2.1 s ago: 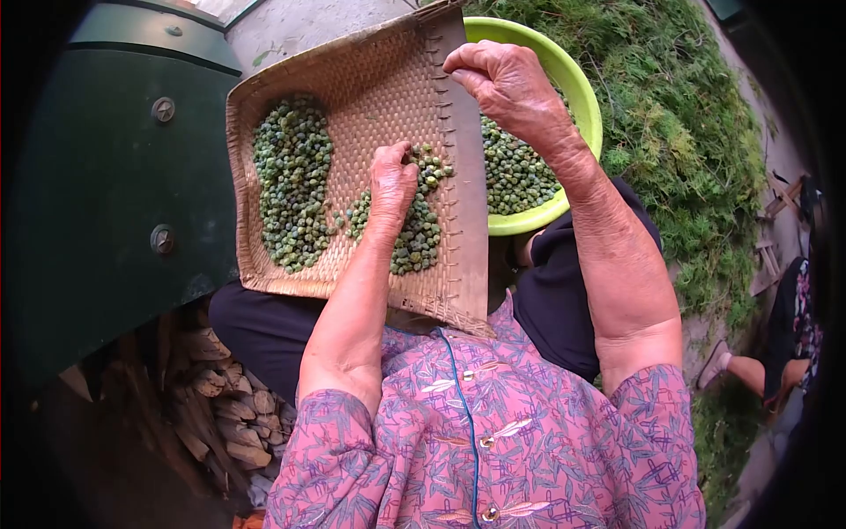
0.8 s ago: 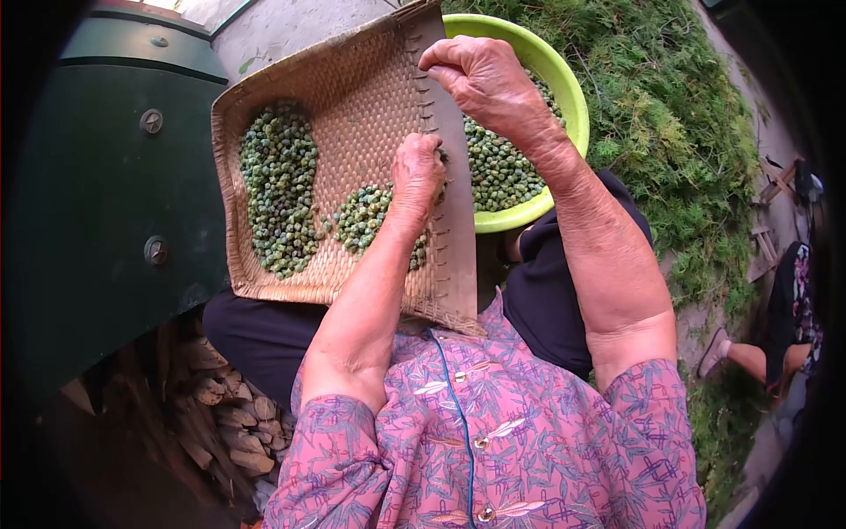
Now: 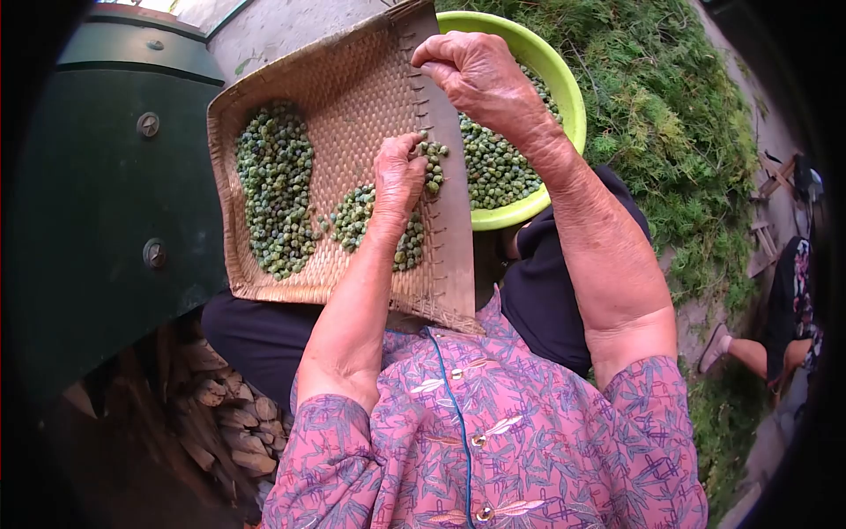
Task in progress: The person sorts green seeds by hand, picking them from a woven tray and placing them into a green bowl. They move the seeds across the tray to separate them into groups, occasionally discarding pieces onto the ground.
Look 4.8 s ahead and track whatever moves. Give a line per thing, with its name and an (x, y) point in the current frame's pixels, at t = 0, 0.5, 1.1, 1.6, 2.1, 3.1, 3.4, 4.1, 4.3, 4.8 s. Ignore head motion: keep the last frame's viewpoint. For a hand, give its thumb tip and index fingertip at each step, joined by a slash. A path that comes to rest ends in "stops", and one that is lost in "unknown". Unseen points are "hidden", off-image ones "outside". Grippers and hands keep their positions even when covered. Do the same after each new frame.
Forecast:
small bunch of green seeds: (432, 161) (433, 150) (443, 146) (434, 179) (444, 175) hidden hidden hidden hidden hidden
pinch of green seeds: hidden hidden hidden hidden hidden (424, 170) (422, 170) (416, 177) (465, 164) hidden
left hand: (425, 159)/(418, 140) (436, 153)/(421, 136) (426, 146)/(422, 125) (427, 154)/(424, 133) (436, 192)/(434, 170) (357, 220)/(359, 202) (320, 253)/(317, 241) (318, 250)/(316, 246) (319, 250)/(317, 242) (316, 250)/(316, 256)
right hand: (424, 63)/(417, 55) (426, 62)/(417, 55) (422, 64)/(416, 56) (430, 57)/(422, 51) (432, 62)/(422, 55) (452, 118)/(442, 115) (446, 159)/(440, 158) (437, 175)/(429, 166) (480, 162)/(471, 153) (421, 185)/(406, 178)

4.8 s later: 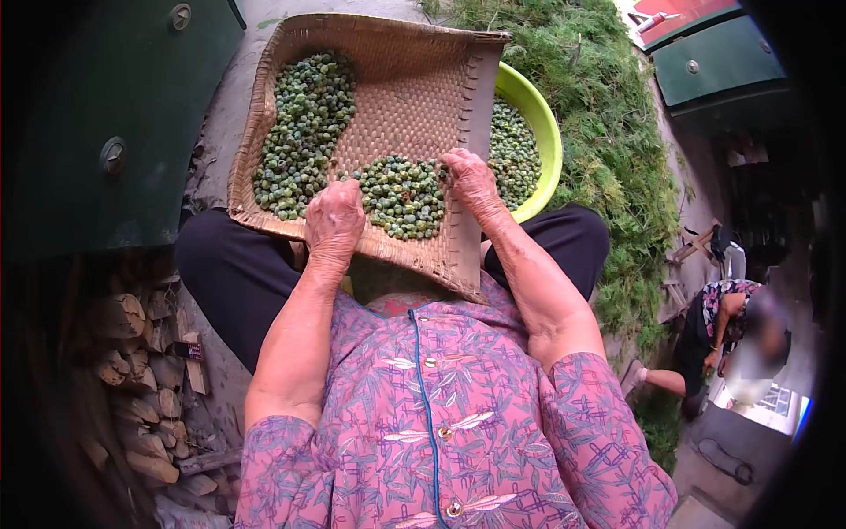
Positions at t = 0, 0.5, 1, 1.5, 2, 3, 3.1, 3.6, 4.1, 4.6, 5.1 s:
right hand: (456, 170)/(445, 160) (443, 174)/(441, 167) (469, 166)/(468, 157) (436, 190)/(437, 175) (442, 189)/(446, 171) (519, 163)/(518, 146) (501, 164)/(502, 147) (427, 160)/(416, 153) (424, 162)/(419, 156) (511, 148)/(510, 138) (430, 178)/(430, 164)

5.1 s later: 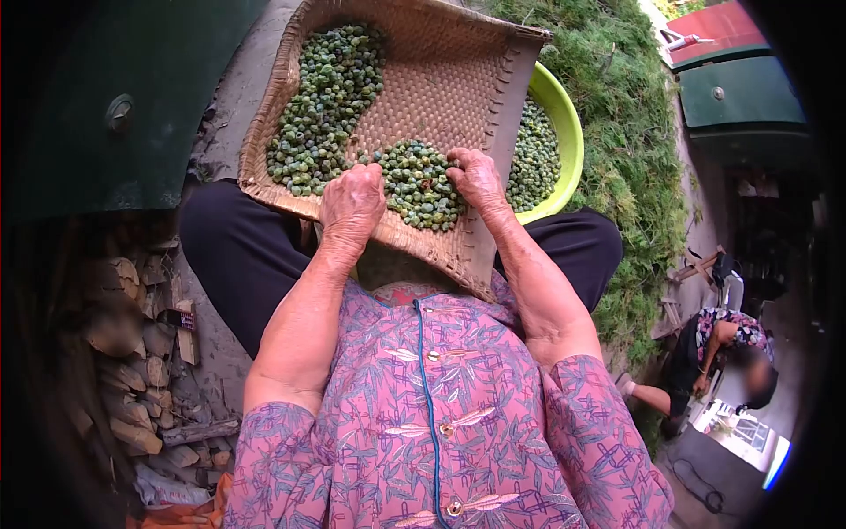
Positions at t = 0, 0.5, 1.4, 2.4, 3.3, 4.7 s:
right hand: (453, 168)/(455, 153) (531, 165)/(531, 149) (465, 209)/(462, 195) (457, 202)/(460, 189) (455, 208)/(452, 201) (448, 231)/(443, 221)

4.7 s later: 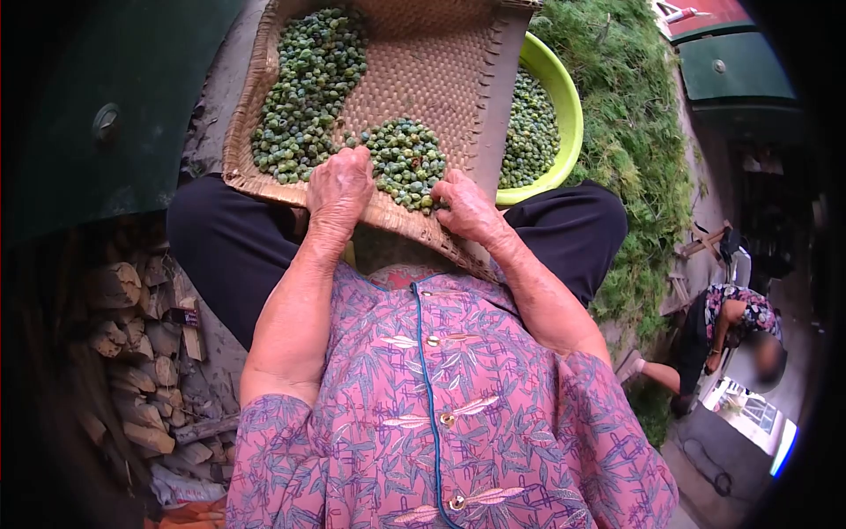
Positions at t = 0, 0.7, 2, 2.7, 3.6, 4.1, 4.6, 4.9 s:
pinch of green seeds: hidden hidden hidden (430, 199) (445, 187) hidden hidden hidden
right hand: (442, 209)/(436, 199) (525, 157)/(522, 143) (485, 162)/(485, 150) (433, 207)/(432, 200) (452, 178)/(445, 174) (424, 207)/(433, 199) (424, 199)/(429, 195) (423, 197)/(426, 191)

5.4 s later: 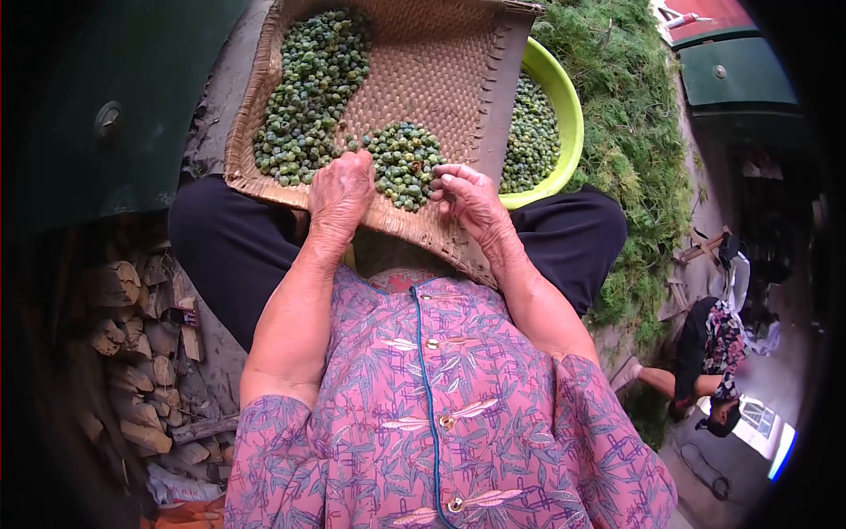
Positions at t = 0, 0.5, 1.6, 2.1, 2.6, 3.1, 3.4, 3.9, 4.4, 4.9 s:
pinch of green seeds: hidden hidden hidden (437, 186) (514, 165) hidden hidden hidden hidden hidden
right hand: (445, 175)/(437, 171) (432, 200)/(431, 188) (454, 186)/(451, 183) (433, 192)/(438, 182) (518, 161)/(519, 155) (499, 156)/(500, 149) (443, 181)/(443, 151) (462, 176)/(463, 167) (442, 188)/(450, 178) (456, 174)/(453, 164)

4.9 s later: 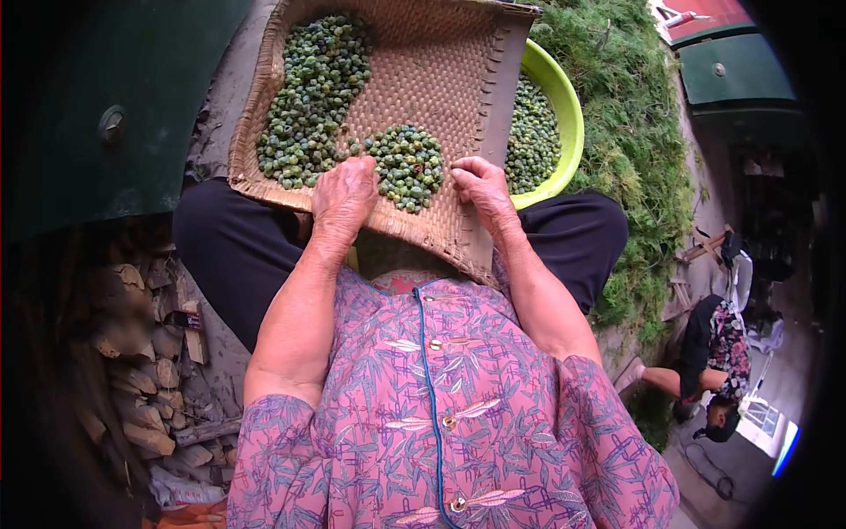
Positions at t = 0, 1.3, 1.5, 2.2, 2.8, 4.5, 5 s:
pinch of green seeds: hidden (441, 192) (441, 192) (460, 176) hidden hidden hidden
right hand: (457, 175)/(454, 166) (465, 171)/(461, 161) (451, 179)/(451, 174) (471, 168)/(467, 162) (436, 191)/(440, 182) (420, 204)/(424, 192) (444, 176)/(441, 160)

